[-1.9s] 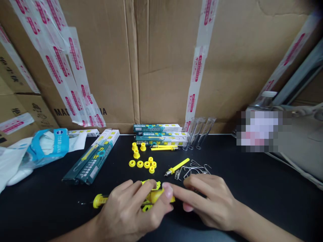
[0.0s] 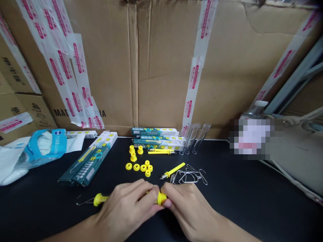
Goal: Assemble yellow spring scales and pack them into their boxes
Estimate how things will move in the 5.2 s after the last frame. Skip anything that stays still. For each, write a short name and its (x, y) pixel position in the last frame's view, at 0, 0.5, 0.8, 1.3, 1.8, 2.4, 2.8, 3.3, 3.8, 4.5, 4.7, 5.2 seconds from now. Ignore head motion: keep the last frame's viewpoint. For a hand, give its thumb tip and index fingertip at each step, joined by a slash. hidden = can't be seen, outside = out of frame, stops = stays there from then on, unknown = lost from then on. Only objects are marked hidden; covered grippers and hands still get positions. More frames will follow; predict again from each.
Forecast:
yellow spring scale with clear tube: (130, 199) (129, 196) (131, 196) (133, 202) (130, 199) (127, 194) (131, 196) (135, 193) (134, 192) (134, 196) (135, 197) (135, 193)
left hand: (163, 203)/(158, 204) (160, 198)/(159, 189) (160, 199)/(159, 190) (164, 209)/(163, 201) (159, 199)/(160, 195) (154, 189)/(155, 183) (158, 196)/(158, 183) (156, 194)/(159, 185) (156, 191)/(157, 187) (157, 198)/(159, 188) (157, 199)/(160, 190) (150, 193)/(158, 186)
right hand: (164, 201)/(171, 214) (161, 190)/(169, 208) (163, 201)/(164, 206) (168, 214)/(171, 218) (163, 204)/(166, 214) (173, 185)/(163, 173) (160, 197)/(157, 199) (162, 192)/(162, 197) (163, 193)/(158, 183) (162, 196)/(163, 199) (162, 197)/(162, 200) (178, 177)/(168, 167)

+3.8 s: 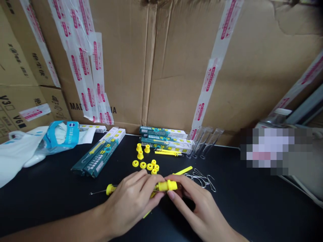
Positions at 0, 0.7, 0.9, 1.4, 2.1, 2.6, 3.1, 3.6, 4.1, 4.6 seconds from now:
metal wire loop handle: hidden hidden hidden (185, 183) (180, 186) (180, 186) (180, 187) (180, 187) (180, 189) (180, 190)
left hand: (164, 189)/(165, 186) (165, 197)/(167, 187) (165, 198)/(168, 189) (157, 191)/(166, 185) (166, 192)/(166, 180) (165, 194)/(165, 183) (165, 194)/(165, 185) (166, 196)/(164, 186) (167, 196)/(163, 188) (168, 198)/(164, 188)
right hand: (170, 193)/(165, 183) (169, 195)/(169, 199) (169, 197)/(169, 199) (187, 179)/(177, 167) (173, 191)/(169, 183) (174, 192)/(169, 185) (173, 192)/(169, 186) (171, 191)/(169, 185) (170, 194)/(169, 187) (173, 196)/(170, 187)

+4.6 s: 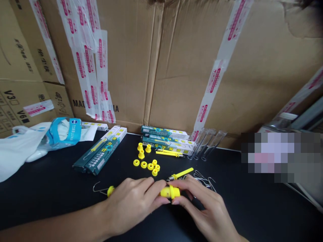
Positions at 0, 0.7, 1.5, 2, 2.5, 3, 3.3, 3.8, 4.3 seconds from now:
yellow spring scale with clear tube: (144, 192) (140, 185) (140, 186) (141, 188) (140, 190) (140, 191) (141, 193) (138, 186) (139, 189)
metal wire loop handle: (182, 191) (186, 184) (177, 193) (178, 195) (176, 200) (175, 201) (178, 203) (171, 196) (174, 201)
left hand: (169, 198)/(165, 188) (159, 185)/(163, 175) (158, 190)/(162, 183) (165, 194)/(162, 187) (171, 199)/(158, 192) (170, 199)/(158, 195) (171, 201)/(161, 193) (163, 191)/(161, 185) (169, 208)/(158, 193)
right hand: (174, 197)/(171, 187) (192, 178)/(183, 174) (178, 187)/(172, 181) (178, 188)/(170, 181) (177, 196)/(168, 185) (183, 198)/(165, 192) (184, 195)/(166, 192) (174, 195)/(162, 183) (177, 200)/(166, 192)

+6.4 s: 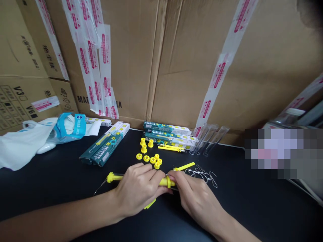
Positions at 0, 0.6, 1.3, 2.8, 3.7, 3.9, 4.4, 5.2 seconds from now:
yellow spring scale with clear tube: (141, 180) (142, 183) (146, 177) (146, 179) (166, 169) (166, 169) (158, 151) (164, 169)
metal wire loop handle: (175, 186) (176, 190) (174, 183) (177, 184) (196, 176) (201, 176) (178, 158) (179, 175)
left hand: (174, 185)/(161, 182) (180, 195)/(165, 186) (161, 180)/(166, 175) (167, 181)/(167, 176) (152, 166)/(159, 161) (153, 171)/(153, 165) (147, 160)/(147, 164) (155, 175)/(154, 174)
right hand: (181, 178)/(168, 181) (182, 184)/(165, 181) (172, 187)/(166, 174) (173, 191)/(166, 180) (188, 178)/(182, 164) (188, 179)/(185, 160) (196, 171)/(182, 160) (177, 183)/(183, 174)

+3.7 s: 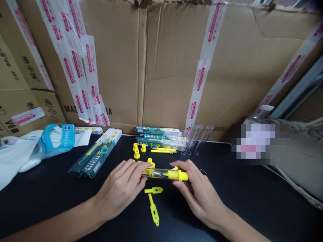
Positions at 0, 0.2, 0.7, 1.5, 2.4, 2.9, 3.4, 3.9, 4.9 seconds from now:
yellow spring scale with clear tube: (157, 173) (157, 174) (149, 157) (155, 174) (155, 179) (156, 182) (164, 177) (160, 166) (172, 163)
metal wire loop handle: (186, 177) (189, 177) (168, 161) (170, 179) (189, 181) (188, 172) (189, 177) (177, 167) (182, 159)
left hand: (144, 173)/(151, 167) (145, 177)/(145, 171) (138, 167)/(139, 170) (147, 181)/(147, 180) (136, 182)/(141, 181) (133, 178)/(137, 176) (138, 177)/(138, 172) (140, 171)/(137, 171) unknown
right hand: (178, 181)/(172, 167) (178, 181)/(175, 163) (185, 173)/(171, 163) (168, 187)/(174, 176) (175, 175)/(178, 167) (180, 169)/(181, 185) (189, 155)/(189, 174) (182, 166)/(172, 154) (188, 155)/(180, 151)

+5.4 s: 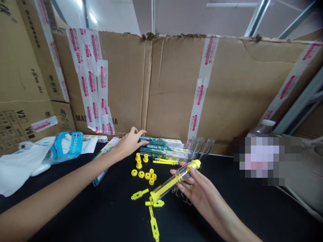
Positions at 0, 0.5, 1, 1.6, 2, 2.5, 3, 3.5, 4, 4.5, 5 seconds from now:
yellow spring scale with clear tube: (175, 181) (177, 178) (201, 161) (204, 157) (206, 157) (204, 156) (210, 157) (211, 156) (213, 156) (217, 153) (216, 155)
metal wire loop handle: (186, 173) (188, 170) (214, 154) (215, 151) (217, 151) (216, 151) (222, 152) (225, 152) (226, 153) (231, 151) (229, 153)
long teal and white scale box: (161, 141) (150, 148) (135, 157) (142, 164) (142, 162) (146, 167) (144, 160) (144, 163) (145, 167) (145, 164) (146, 169)
right hand: (190, 167)/(180, 162) (195, 165)/(183, 159) (218, 152)/(208, 143) (222, 149)/(212, 144) (222, 149)/(212, 144) (221, 151)/(213, 144) (226, 151)/(220, 145) (230, 151)/(221, 147) (230, 151)/(222, 147) (235, 150)/(228, 144) (234, 152)/(226, 147)

